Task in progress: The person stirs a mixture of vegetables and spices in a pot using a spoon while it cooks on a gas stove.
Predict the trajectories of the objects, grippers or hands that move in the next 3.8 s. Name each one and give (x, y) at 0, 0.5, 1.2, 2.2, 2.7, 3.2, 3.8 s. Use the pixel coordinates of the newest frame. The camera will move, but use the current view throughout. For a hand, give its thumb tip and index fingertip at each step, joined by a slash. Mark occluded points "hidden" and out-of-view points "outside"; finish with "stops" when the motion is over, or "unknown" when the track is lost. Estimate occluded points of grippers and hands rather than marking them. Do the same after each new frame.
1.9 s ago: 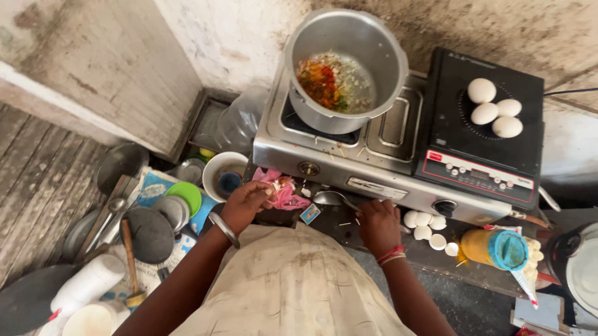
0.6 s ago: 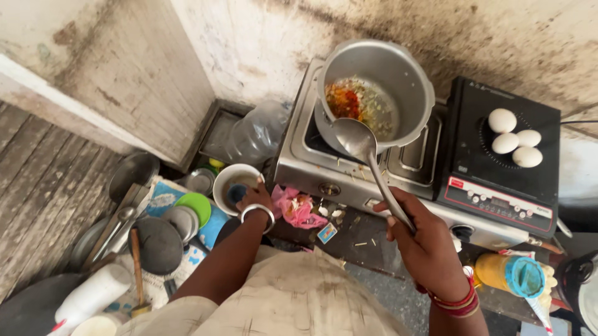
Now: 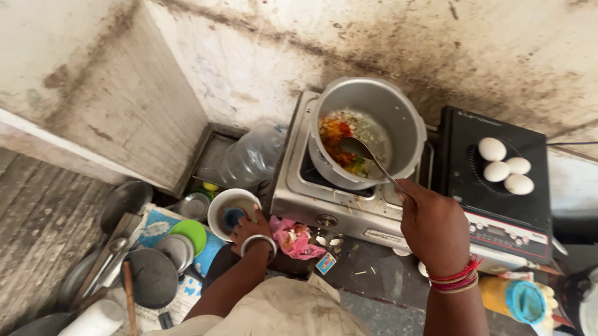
long steel serving spoon: (370, 159) (366, 163) (388, 129) (369, 154) (392, 139) (396, 135) (390, 136)
left hand: (258, 206)/(246, 221) (257, 206)/(244, 221) (258, 203)/(249, 218) (259, 194)/(250, 204) (269, 201)/(256, 204) (227, 177)/(217, 186) (268, 198)/(260, 210)
right hand: (408, 196)/(397, 181) (409, 187)/(400, 179) (412, 148)/(408, 138) (397, 156)/(387, 150) (426, 164)/(423, 153) (432, 164)/(429, 154) (426, 163)/(423, 153)

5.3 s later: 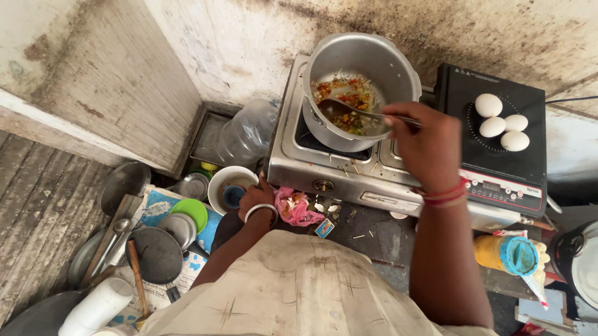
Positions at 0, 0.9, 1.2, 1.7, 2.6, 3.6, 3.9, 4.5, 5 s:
long steel serving spoon: (360, 112) (375, 86) (357, 106) (359, 104) (370, 108) (376, 96) (376, 119) (352, 112) (359, 105)
right hand: (388, 119)/(385, 110) (393, 92)/(394, 83) (379, 102)/(379, 94) (380, 110)/(378, 102) (399, 112)/(398, 103) (392, 109)/(390, 103) (402, 115)/(401, 108) (379, 120)/(370, 112) (382, 114)/(380, 105)

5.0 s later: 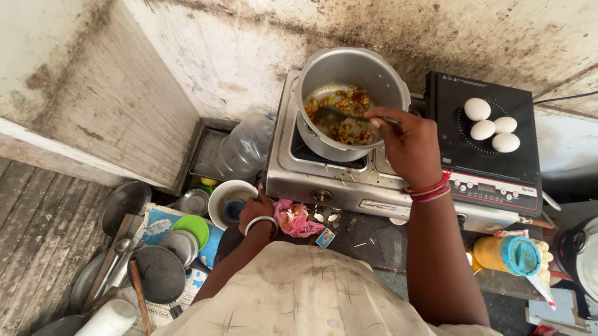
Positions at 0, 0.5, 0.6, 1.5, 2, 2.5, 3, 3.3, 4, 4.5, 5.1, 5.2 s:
long steel serving spoon: (349, 116) (338, 117) (346, 128) (335, 104) (378, 141) (349, 90) (368, 99) (366, 122) (360, 111) (357, 126) (351, 117) (360, 103)
right hand: (372, 123)/(369, 115) (366, 122)/(354, 116) (379, 134)/(362, 132) (362, 116)/(358, 106) (406, 136)/(398, 127) (376, 110)/(363, 102) (390, 113)/(379, 105) (383, 125)/(370, 121) (385, 115)/(382, 107) (383, 120)/(377, 115) (380, 109)/(378, 106) (385, 107)/(383, 102)

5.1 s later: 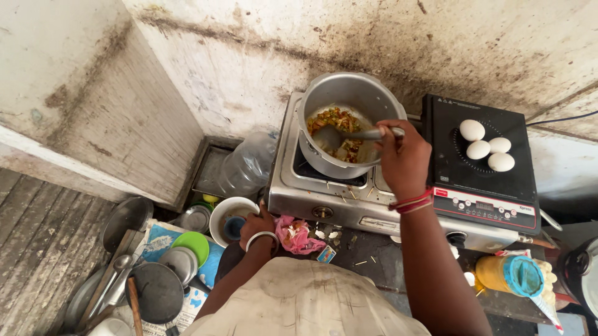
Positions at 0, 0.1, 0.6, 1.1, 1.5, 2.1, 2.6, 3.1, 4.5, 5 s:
long steel serving spoon: (353, 135) (361, 123) (333, 136) (340, 126) (365, 162) (367, 151) (381, 146) (363, 125) (352, 113) (340, 123)
right hand: (381, 129)/(379, 125) (386, 127)/(384, 122) (345, 141)/(344, 135) (352, 131)/(352, 126) (379, 158)/(375, 152) (384, 142)/(375, 136) (396, 150)/(389, 145) (368, 138)/(366, 129) (362, 139)/(359, 128) (358, 140)/(351, 130)

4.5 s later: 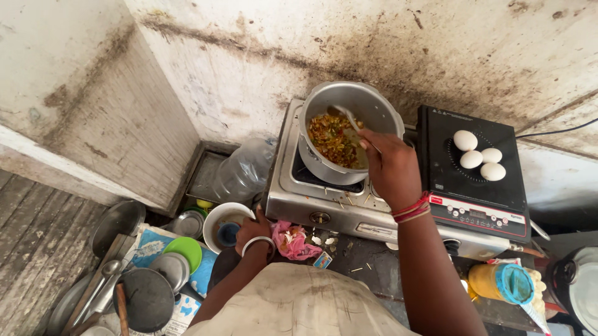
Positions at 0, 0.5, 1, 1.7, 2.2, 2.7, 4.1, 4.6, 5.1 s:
long steel serving spoon: (352, 121) (340, 130) (343, 131) (352, 128) (355, 131) (349, 127) (355, 135) (338, 142) (347, 126)
right hand: (361, 147)/(358, 136) (357, 148)/(351, 138) (357, 150)/(353, 141) (365, 147)/(362, 138) (370, 144)/(365, 134) (367, 143)/(364, 134) (373, 151)/(368, 142) (341, 167)/(338, 159) (356, 147)/(352, 138)

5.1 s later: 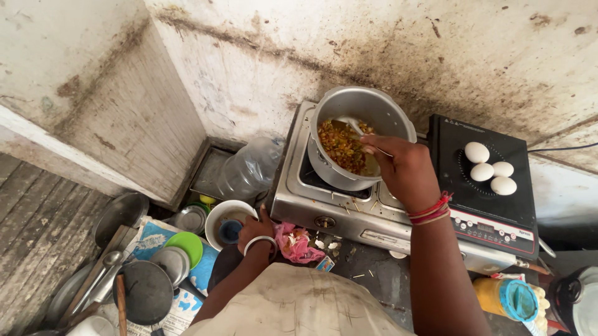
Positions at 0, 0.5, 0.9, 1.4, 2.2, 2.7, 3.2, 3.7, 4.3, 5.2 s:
long steel serving spoon: (358, 130) (357, 134) (362, 130) (384, 133) (365, 126) (374, 154) (373, 168) (369, 159) (383, 117) (351, 166)
right hand: (366, 152)/(362, 142) (368, 152)/(365, 141) (374, 150)/(370, 139) (392, 140)/(392, 133) (373, 133)/(370, 124) (391, 160)/(383, 152) (394, 165)/(384, 156) (387, 151)/(383, 145) (404, 137)/(392, 130) (364, 173)/(365, 165)

